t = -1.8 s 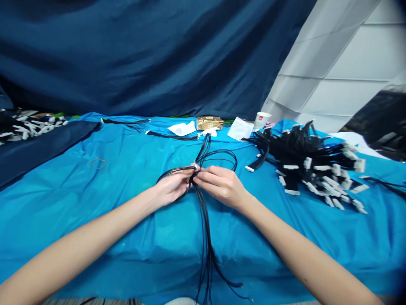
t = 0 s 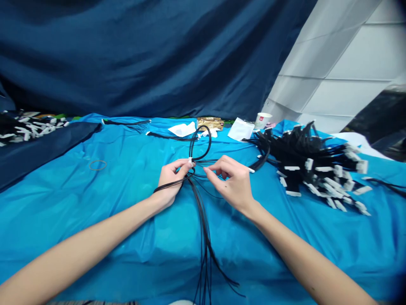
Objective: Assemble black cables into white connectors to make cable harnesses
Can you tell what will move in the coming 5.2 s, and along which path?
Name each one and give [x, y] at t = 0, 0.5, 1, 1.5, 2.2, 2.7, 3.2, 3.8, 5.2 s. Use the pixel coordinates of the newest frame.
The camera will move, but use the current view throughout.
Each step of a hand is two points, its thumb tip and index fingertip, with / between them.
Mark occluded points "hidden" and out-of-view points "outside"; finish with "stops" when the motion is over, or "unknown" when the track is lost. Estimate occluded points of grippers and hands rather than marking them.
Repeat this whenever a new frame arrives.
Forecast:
right hand: [208, 170]/[209, 176] [207, 169]/[208, 176] [205, 169]/[208, 176] [206, 170]/[206, 176] [198, 183]/[193, 180] [199, 181]/[200, 183] [198, 182]/[197, 182] [210, 167]/[206, 165] [211, 167]/[209, 168]

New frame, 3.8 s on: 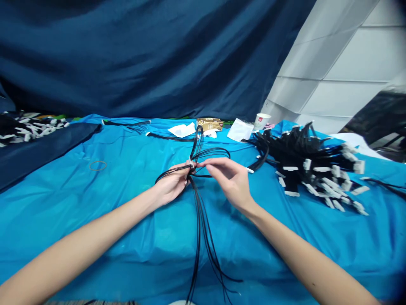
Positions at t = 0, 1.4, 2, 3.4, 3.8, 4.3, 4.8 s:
right hand: [209, 167]/[205, 166] [210, 167]/[208, 168] [210, 169]/[206, 168] [200, 188]/[192, 185] [202, 182]/[194, 182] [243, 144]/[240, 129] [209, 170]/[208, 175]

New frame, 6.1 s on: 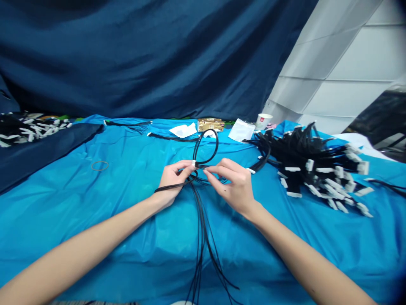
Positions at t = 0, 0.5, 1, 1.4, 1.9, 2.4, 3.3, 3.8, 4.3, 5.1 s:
right hand: [207, 172]/[206, 175] [205, 174]/[204, 175] [198, 186]/[194, 184] [199, 185]/[196, 182] [200, 187]/[196, 185] [206, 177]/[202, 176] [212, 170]/[210, 170] [211, 170]/[211, 173] [209, 172]/[209, 176] [206, 175]/[206, 176]

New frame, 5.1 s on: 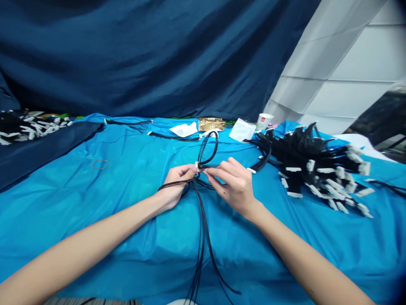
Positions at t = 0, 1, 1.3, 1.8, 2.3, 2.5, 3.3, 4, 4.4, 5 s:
left hand: [200, 168]/[205, 169] [194, 166]/[197, 165] [192, 165]/[194, 164] [194, 164]/[196, 165] [196, 165]/[197, 167] [197, 165]/[198, 167] [197, 166]/[198, 167] [196, 165]/[198, 167] [197, 168]/[199, 173] [197, 165]/[200, 167]
right hand: [208, 175]/[207, 175] [200, 184]/[193, 182] [219, 158]/[214, 158] [230, 155]/[223, 153] [207, 173]/[206, 181] [207, 173]/[207, 180] [207, 173]/[206, 176] [208, 174]/[211, 180] [207, 176]/[210, 183] [208, 171]/[206, 169]

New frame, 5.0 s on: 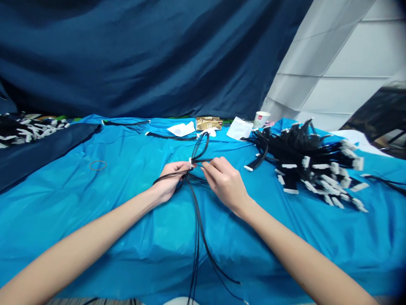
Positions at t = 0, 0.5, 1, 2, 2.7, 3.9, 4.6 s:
right hand: [204, 170]/[203, 168] [195, 182]/[193, 181] [197, 183]/[195, 183] [195, 181]/[190, 179] [212, 163]/[211, 163] [206, 172]/[201, 171] [205, 171]/[202, 171]

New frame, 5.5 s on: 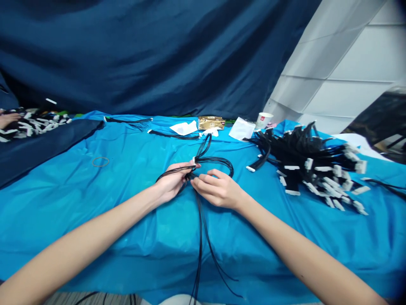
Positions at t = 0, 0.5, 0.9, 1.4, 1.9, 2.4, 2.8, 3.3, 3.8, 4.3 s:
black cable bundle with white connector: [193, 172] [194, 170] [195, 171] [195, 170] [196, 170] [196, 170] [187, 162] [187, 163] [195, 170] [196, 170]
left hand: [196, 165]/[200, 165] [196, 166]/[198, 164] [195, 161]/[197, 165] [194, 161]/[195, 165] [197, 162]/[199, 164] [196, 161]/[199, 164] [183, 154]/[188, 152] [184, 154]/[186, 153] [194, 164]/[198, 162] [196, 165]/[197, 163]
right hand: [197, 188]/[193, 188] [207, 168]/[203, 168] [254, 138]/[253, 131] [209, 168]/[208, 174] [207, 169]/[206, 175] [207, 170]/[201, 167] [211, 170]/[207, 167] [210, 176]/[194, 165] [200, 180]/[196, 180] [203, 182]/[200, 183]

